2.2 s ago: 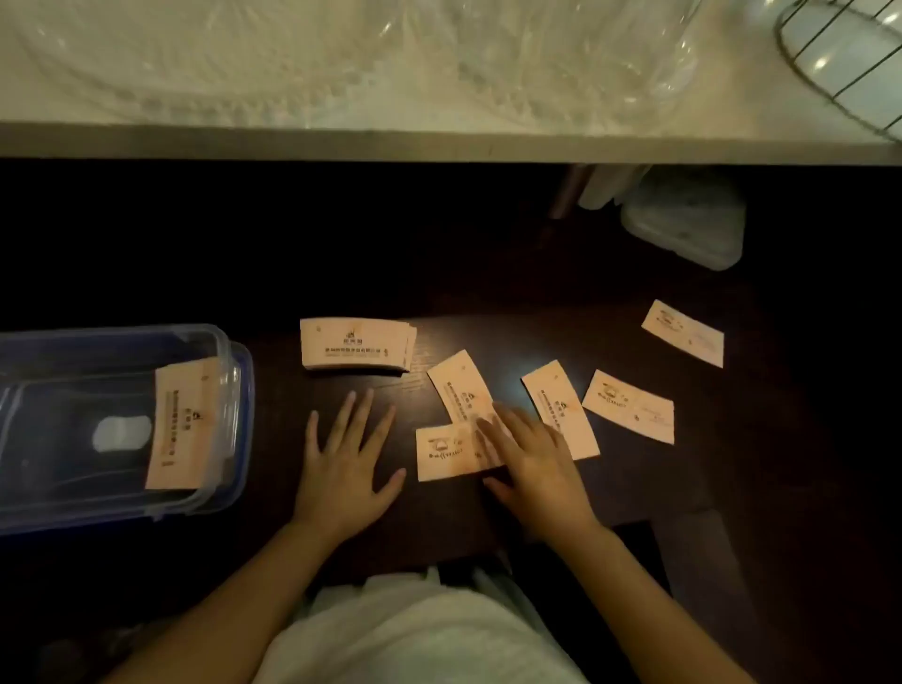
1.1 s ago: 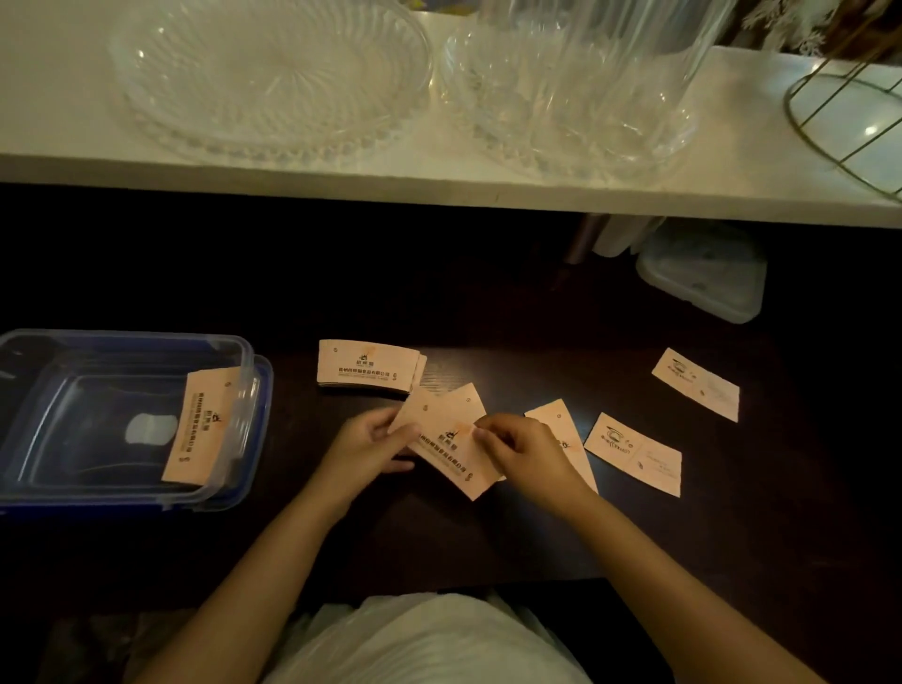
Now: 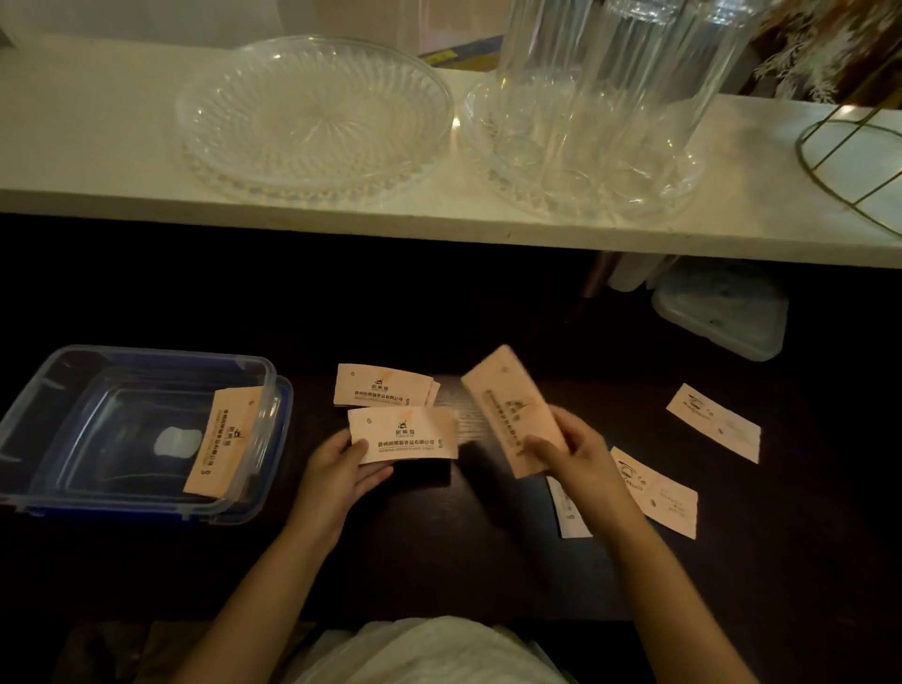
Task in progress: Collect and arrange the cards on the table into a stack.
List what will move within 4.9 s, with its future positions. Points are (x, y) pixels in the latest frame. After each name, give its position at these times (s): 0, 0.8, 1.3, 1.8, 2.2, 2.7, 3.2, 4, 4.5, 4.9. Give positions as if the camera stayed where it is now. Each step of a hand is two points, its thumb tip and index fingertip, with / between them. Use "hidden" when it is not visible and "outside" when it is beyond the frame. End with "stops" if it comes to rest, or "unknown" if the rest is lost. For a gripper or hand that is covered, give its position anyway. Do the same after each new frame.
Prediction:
pink printed card: (513, 409) (456, 429) (483, 431) hidden hidden hidden hidden hidden hidden hidden
pink printed card: (569, 511) (572, 479) (595, 451) (551, 434) (530, 435) (549, 450) hidden hidden hidden hidden
pink printed card: (655, 492) (655, 492) (655, 492) (655, 492) (618, 486) (640, 475) (564, 447) (488, 433) (482, 421) hidden
pink printed card: (715, 422) (715, 422) (715, 422) (715, 422) (715, 422) (715, 422) (715, 422) (708, 417) (633, 397) (506, 437)
left hand: (366, 440)/(376, 421) (427, 440)/(424, 417) (451, 443)/(451, 419) (505, 433)/(514, 415) (492, 439)/(490, 422) (516, 453)/(509, 432) (549, 455)/(548, 436) (496, 444)/(493, 427) (488, 433)/(482, 416) (470, 441)/(462, 419)
right hand: (524, 437)/(522, 407) (563, 499)/(606, 488) (634, 465)/(633, 453) (600, 429)/(597, 402) (673, 532)/(675, 481) (706, 504)/(701, 493) (651, 446)/(642, 423) (729, 442)/(736, 416) (666, 423)/(662, 394) (540, 428)/(545, 387)

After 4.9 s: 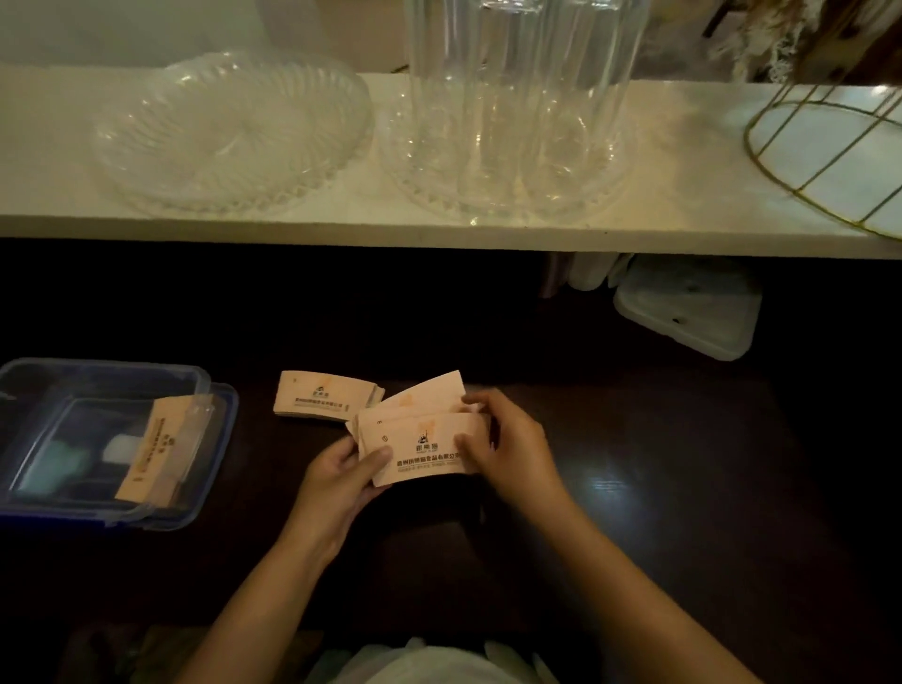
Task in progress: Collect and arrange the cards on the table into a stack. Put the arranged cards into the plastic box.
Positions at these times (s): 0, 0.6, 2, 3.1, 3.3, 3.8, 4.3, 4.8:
stack of pink cards: (327, 396) (335, 404) (377, 448) (402, 469) (407, 467) (403, 453) (371, 455) (226, 419)
left hand: (387, 449)/(383, 426) (296, 392)/(299, 389) (363, 467)/(331, 395) (375, 501)/(365, 440) (370, 493)/(371, 438) (366, 447)/(362, 423) (358, 443)/(361, 436) (201, 414)/(197, 400)
right hand: (458, 435)/(464, 393) (359, 401)/(370, 393) (419, 459)/(399, 402) (434, 489)/(452, 434) (441, 491)/(445, 440) (421, 473)/(433, 454) (373, 448)/(376, 439) (215, 409)/(218, 411)

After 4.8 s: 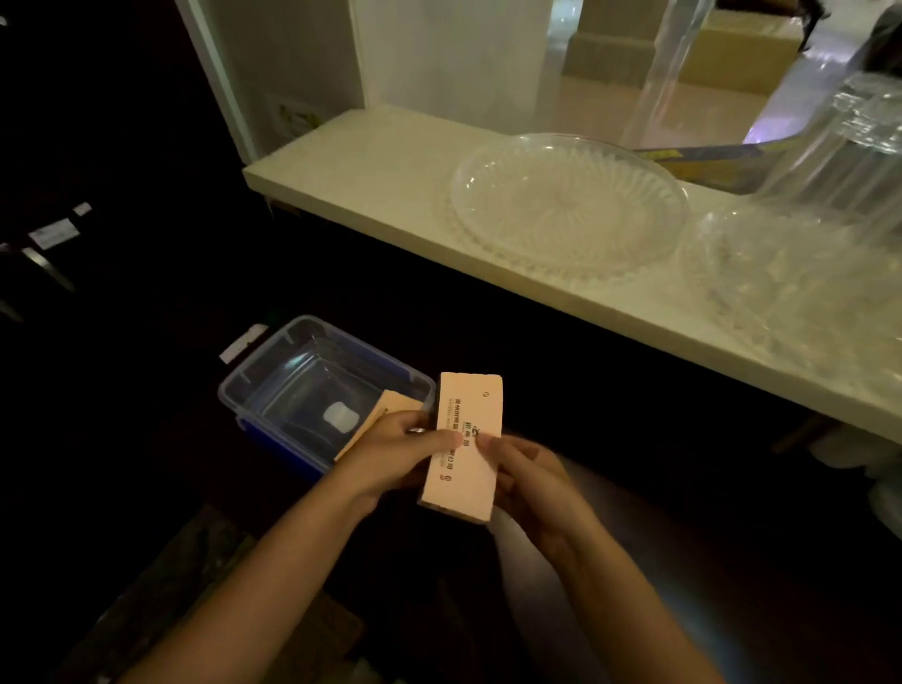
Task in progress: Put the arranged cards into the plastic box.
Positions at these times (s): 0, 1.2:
stack of pink cards: (464, 446) (355, 418)
left hand: (457, 436)/(455, 421) (349, 411)/(355, 406)
right hand: (475, 440)/(469, 440) (358, 456)/(370, 442)

